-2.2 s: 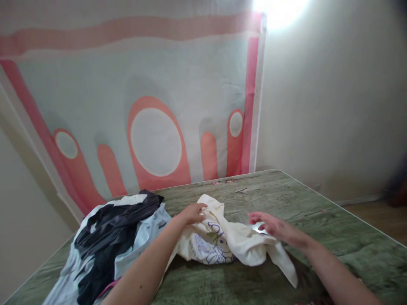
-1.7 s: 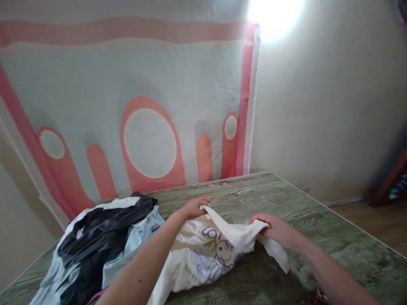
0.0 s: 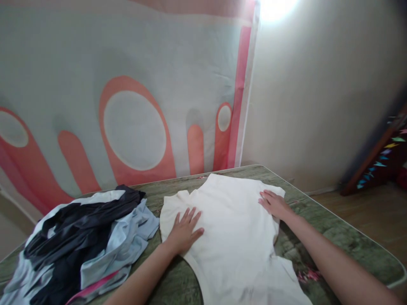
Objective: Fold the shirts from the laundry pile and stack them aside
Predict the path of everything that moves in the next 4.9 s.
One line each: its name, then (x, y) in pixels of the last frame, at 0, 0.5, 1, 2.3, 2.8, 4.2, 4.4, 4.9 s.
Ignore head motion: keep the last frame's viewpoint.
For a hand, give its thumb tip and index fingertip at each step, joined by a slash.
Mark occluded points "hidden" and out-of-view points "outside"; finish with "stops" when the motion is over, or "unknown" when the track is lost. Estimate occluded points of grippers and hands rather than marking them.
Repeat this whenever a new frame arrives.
cream T-shirt with purple cartoon print: (232, 237) (225, 231) (210, 230) (216, 231) (219, 233) hidden (220, 218) (219, 220)
left hand: (202, 228)/(201, 212) (199, 233)/(203, 217) (203, 266)/(211, 243) (196, 254)/(204, 235) (177, 251)/(184, 231) unknown
right hand: (261, 198)/(260, 193) (262, 207)/(268, 216) (230, 185)/(230, 184) (250, 184)/(249, 179) (255, 210)/(248, 201) unknown

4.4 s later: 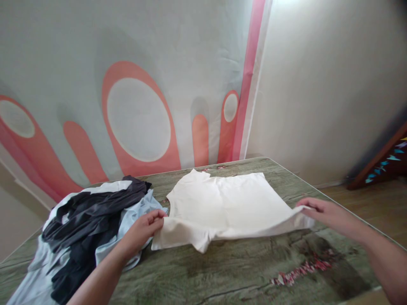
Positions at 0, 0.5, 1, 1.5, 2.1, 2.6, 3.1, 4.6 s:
cream T-shirt with purple cartoon print: (228, 209) (225, 211) (227, 222) (227, 214) (229, 218) stops
left hand: (169, 221)/(169, 226) (172, 233)/(173, 212) (157, 251)/(183, 227) (172, 229)/(174, 233) (174, 225)/(173, 216) (171, 233)/(175, 212) (171, 227)/(179, 217) (196, 243)/(202, 223)

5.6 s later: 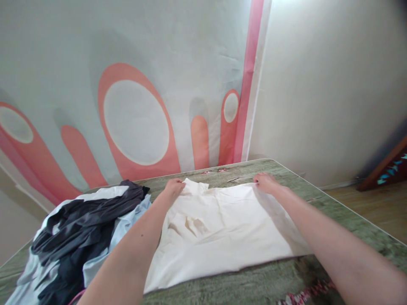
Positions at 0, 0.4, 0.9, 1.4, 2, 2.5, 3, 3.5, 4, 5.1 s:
cream T-shirt with purple cartoon print: (229, 230) (228, 238) (230, 239) (230, 239) (237, 236) (233, 238) (237, 232) (235, 231) (231, 231) (219, 247)
left hand: (187, 182)/(185, 180) (170, 232)/(177, 218) (168, 248)/(177, 250) (188, 264)/(194, 244) (172, 236)/(181, 233) (167, 236)/(177, 231) (188, 260)/(195, 238) (187, 252)/(196, 234) (191, 205)/(199, 196) (197, 274)/(211, 260)

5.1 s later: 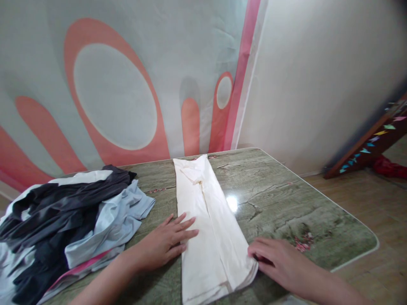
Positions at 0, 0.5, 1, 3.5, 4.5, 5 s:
cream T-shirt with purple cartoon print: (207, 225) (202, 224) (203, 225) (196, 234) (195, 197) (194, 195)
left hand: (186, 249)/(199, 236) (201, 292)/(201, 294) (198, 288)/(198, 295) outside/(166, 304) (176, 169)/(172, 167) (174, 173)/(172, 168)
right hand: (263, 266)/(256, 267) (251, 263)/(249, 265) (250, 273)/(241, 276) (256, 284)/(246, 279) (208, 165)/(209, 162) (207, 166)/(209, 161)

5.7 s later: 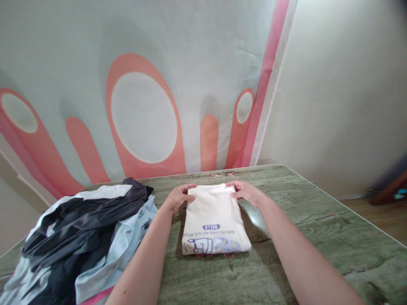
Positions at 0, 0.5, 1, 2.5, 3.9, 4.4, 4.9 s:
cream T-shirt with purple cartoon print: (214, 220) (212, 216) (215, 213) (215, 220) (214, 201) (213, 210) (214, 211)
left hand: (197, 198)/(197, 186) (190, 187)/(191, 179) (187, 191)/(192, 176) (190, 199)/(193, 190) (195, 178)/(195, 182) (192, 189)/(190, 187) (209, 195)/(211, 189)
right hand: (231, 196)/(227, 186) (232, 181)/(228, 176) (240, 186)/(231, 177) (236, 197)/(227, 189) (229, 178)/(230, 180) (228, 185)/(228, 186) (219, 193)/(214, 188)

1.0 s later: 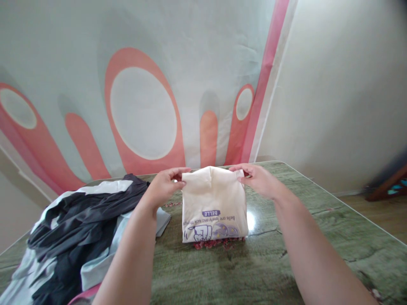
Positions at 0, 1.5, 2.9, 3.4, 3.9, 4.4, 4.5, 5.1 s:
cream T-shirt with purple cartoon print: (214, 206) (214, 213) (213, 196) (212, 204) (213, 206) (213, 206) (213, 206) (210, 199)
left hand: (186, 185)/(191, 171) (189, 193)/(193, 185) (194, 174)/(194, 178) (192, 185)/(189, 183) (209, 190)/(210, 185) (203, 195)/(198, 185) (200, 197)/(196, 188) (220, 214)/(222, 202)
right hand: (239, 181)/(229, 172) (234, 192)/(225, 184) (228, 174)/(228, 176) (227, 180)/(227, 182) (218, 189)/(213, 184) (221, 191)/(221, 183) (226, 191)/(225, 183) (239, 197)/(233, 197)

